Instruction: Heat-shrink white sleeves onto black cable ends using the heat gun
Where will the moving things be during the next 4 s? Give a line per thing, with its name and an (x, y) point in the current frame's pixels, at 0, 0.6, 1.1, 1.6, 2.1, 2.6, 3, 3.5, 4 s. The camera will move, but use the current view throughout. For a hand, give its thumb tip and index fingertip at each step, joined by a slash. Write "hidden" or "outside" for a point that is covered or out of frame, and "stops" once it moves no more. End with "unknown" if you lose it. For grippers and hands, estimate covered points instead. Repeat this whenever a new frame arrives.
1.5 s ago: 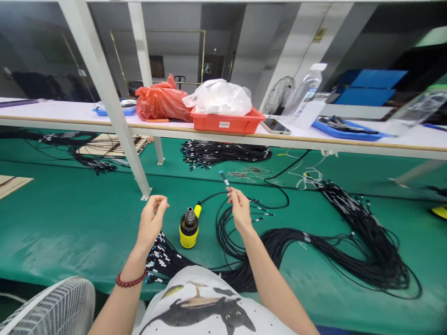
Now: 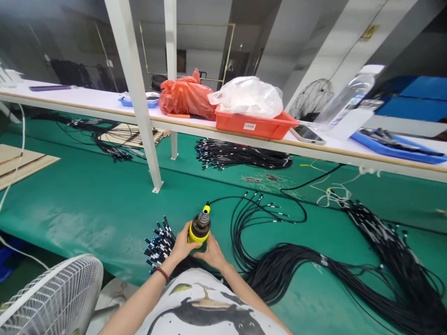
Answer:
yellow and black heat gun: (199, 229) (205, 230) (205, 234) (208, 232) (260, 242) (303, 253) (338, 294) hidden hidden
left hand: (200, 243)/(197, 223) (204, 244)/(199, 224) (206, 247)/(203, 231) (208, 247)/(205, 228) (198, 218)/(196, 208) (247, 238)/(254, 217) (258, 242)/(279, 240) outside unknown
right hand: (194, 255)/(200, 228) (196, 243)/(201, 230) (199, 243)/(201, 233) (200, 243)/(203, 233) (256, 243)/(256, 230) (337, 264)/(304, 243) (381, 302)/(337, 275) unknown

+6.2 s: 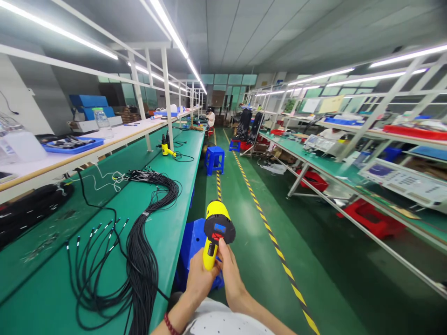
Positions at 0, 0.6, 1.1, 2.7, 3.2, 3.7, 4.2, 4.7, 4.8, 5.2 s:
yellow and black heat gun: (218, 226) (213, 228) (213, 227) (207, 229) (207, 226) (207, 224) stops
left hand: (219, 266)/(217, 259) (215, 270)/(213, 262) (217, 268)/(213, 262) (177, 254)/(179, 245) (138, 280)/(127, 268) (107, 264)/(119, 253) (164, 250)/(166, 249) (202, 273)/(205, 277) (203, 275)/(206, 278) (207, 290)/(211, 288)
right hand: (220, 240)/(212, 236) (218, 241)/(210, 236) (214, 242)/(209, 236) (222, 219)/(207, 223) unknown

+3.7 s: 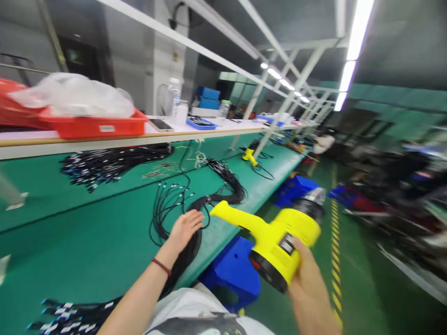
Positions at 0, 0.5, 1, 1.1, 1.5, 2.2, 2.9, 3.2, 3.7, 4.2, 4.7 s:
yellow and black heat gun: (293, 260) (295, 257) (298, 260) (297, 260) (295, 259) (292, 258) (295, 256) (285, 244) (232, 241) (184, 237) (183, 216)
left hand: (191, 215)/(198, 214) (243, 244)/(241, 244) (269, 299)/(268, 306) (268, 301)/(266, 306) (266, 319)/(267, 320) (265, 333)/(267, 329) (214, 229)/(228, 231) (188, 213)/(207, 216) (155, 175)/(159, 174) (115, 226)/(116, 226) (117, 232)/(119, 229)

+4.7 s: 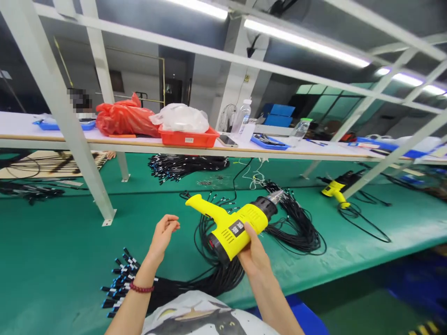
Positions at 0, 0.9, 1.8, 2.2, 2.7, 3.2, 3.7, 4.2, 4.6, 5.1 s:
yellow and black heat gun: (236, 231) (276, 231) (297, 234) (245, 235) (195, 216) (179, 232) (180, 240) stops
left hand: (178, 220)/(178, 219) (217, 245)/(219, 246) (220, 247)/(222, 248) (202, 243)/(202, 244) (174, 239)/(174, 237) (165, 254)/(163, 252) (176, 266)/(175, 241) (147, 263)/(150, 251) (147, 269)/(154, 265) (159, 274)/(163, 273)
right hand: (241, 221)/(241, 218) (299, 218)/(286, 215) (322, 224)/(308, 219) (239, 231)/(246, 221) (190, 222)/(198, 207) (172, 241)/(183, 229) (173, 250)/(183, 239) (182, 262)/(188, 247) (184, 281)/(180, 279) (188, 271)/(187, 275)

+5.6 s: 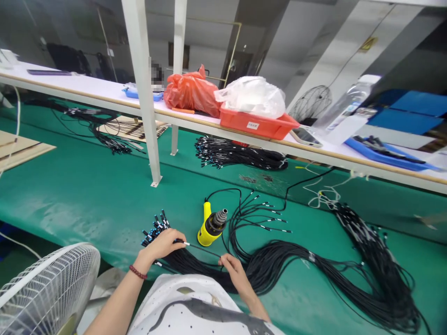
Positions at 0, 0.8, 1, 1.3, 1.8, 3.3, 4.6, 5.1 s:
left hand: (185, 244)/(185, 244) (169, 238)/(167, 246) (160, 244)/(158, 252) (156, 249)/(158, 254) (164, 238)/(169, 231) outside outside outside
right hand: (221, 256)/(221, 266) (223, 256)/(218, 257) (214, 262)/(209, 262) (207, 269)/(205, 264) (202, 239)/(216, 226) unknown

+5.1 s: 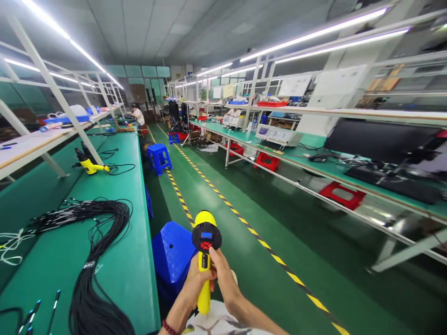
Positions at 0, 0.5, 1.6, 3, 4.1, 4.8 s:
yellow and black heat gun: (205, 237) (207, 238) (211, 242) (213, 244) stops

